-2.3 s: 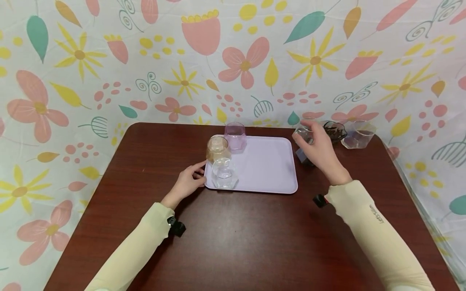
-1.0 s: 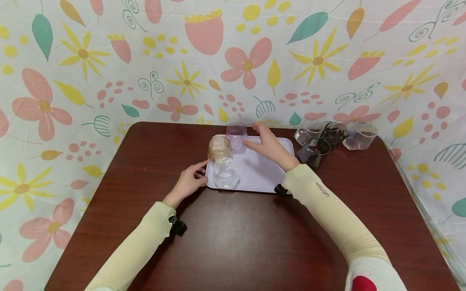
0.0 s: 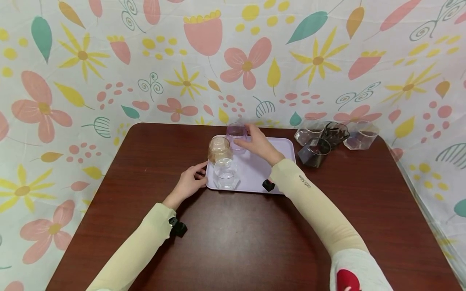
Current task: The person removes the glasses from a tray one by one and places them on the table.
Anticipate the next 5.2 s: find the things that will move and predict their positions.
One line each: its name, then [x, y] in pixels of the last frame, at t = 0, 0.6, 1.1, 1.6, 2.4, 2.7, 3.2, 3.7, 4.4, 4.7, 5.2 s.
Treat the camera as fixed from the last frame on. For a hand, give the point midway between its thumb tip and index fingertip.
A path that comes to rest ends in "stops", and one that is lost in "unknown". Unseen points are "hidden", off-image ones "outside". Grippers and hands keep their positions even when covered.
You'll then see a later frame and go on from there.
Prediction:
purple translucent glass: [237, 138] [238, 138] [242, 142] [247, 147] [266, 157] [274, 161] [284, 167] [297, 169] [319, 172] [328, 173] [339, 173]
right hand: [247, 133] [246, 133] [249, 137] [256, 142] [275, 152] [282, 156] [295, 161] [308, 165] [330, 169] [339, 170] [350, 170]

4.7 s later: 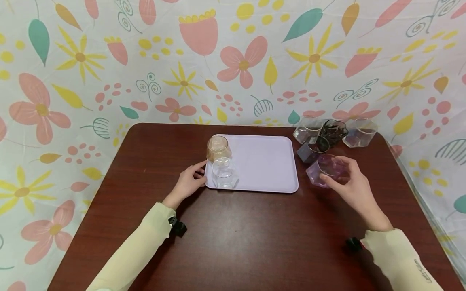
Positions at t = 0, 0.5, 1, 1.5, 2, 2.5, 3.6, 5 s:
purple translucent glass: [326, 171] [337, 171] [347, 163] [344, 155] [342, 152] stops
right hand: [337, 168] [348, 168] [359, 158] [356, 150] [354, 146] [355, 146] [363, 154] [326, 153]

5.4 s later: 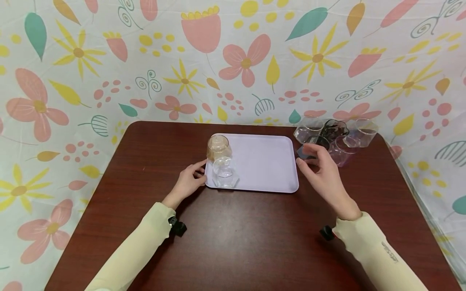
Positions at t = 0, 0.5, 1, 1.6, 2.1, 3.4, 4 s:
clear faceted glass: [226, 173] [226, 173] [226, 173] [226, 173] [226, 173] [251, 172] [273, 174]
right hand: [309, 153] [287, 150] [259, 156] [238, 169] [232, 169] [260, 168] [283, 170]

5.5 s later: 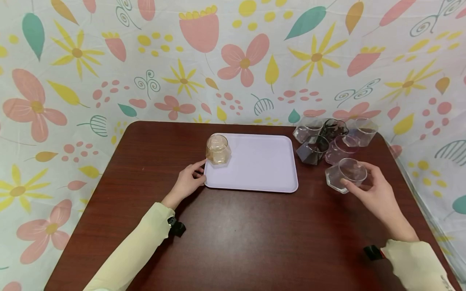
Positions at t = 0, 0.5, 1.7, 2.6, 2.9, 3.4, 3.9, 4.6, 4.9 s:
clear faceted glass: [346, 175] [365, 172] [370, 150] stops
right hand: [359, 174] [378, 170] [385, 147] [384, 150] [383, 150] [385, 156] [387, 160] [383, 165] [375, 167]

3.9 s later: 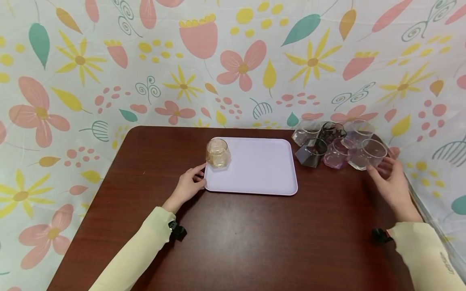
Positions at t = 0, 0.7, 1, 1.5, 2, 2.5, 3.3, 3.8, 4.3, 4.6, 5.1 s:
right hand: [385, 161] [380, 166] [373, 168] [355, 169] [335, 172] [321, 174] [300, 172] [283, 170] [265, 166] [255, 163] [246, 156]

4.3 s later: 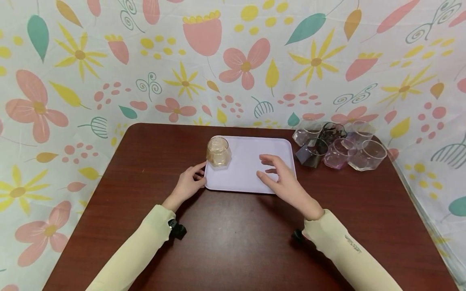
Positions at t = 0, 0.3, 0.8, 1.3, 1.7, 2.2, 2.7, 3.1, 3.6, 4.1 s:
amber translucent glass: [218, 152] [218, 152] [218, 152] [218, 152] [218, 152] [219, 153] [219, 152] [224, 153] [239, 160] [263, 166]
right hand: [267, 165] [257, 162] [247, 155] [241, 151] [233, 149] [229, 148] [225, 147] [230, 148] [247, 155] [272, 161]

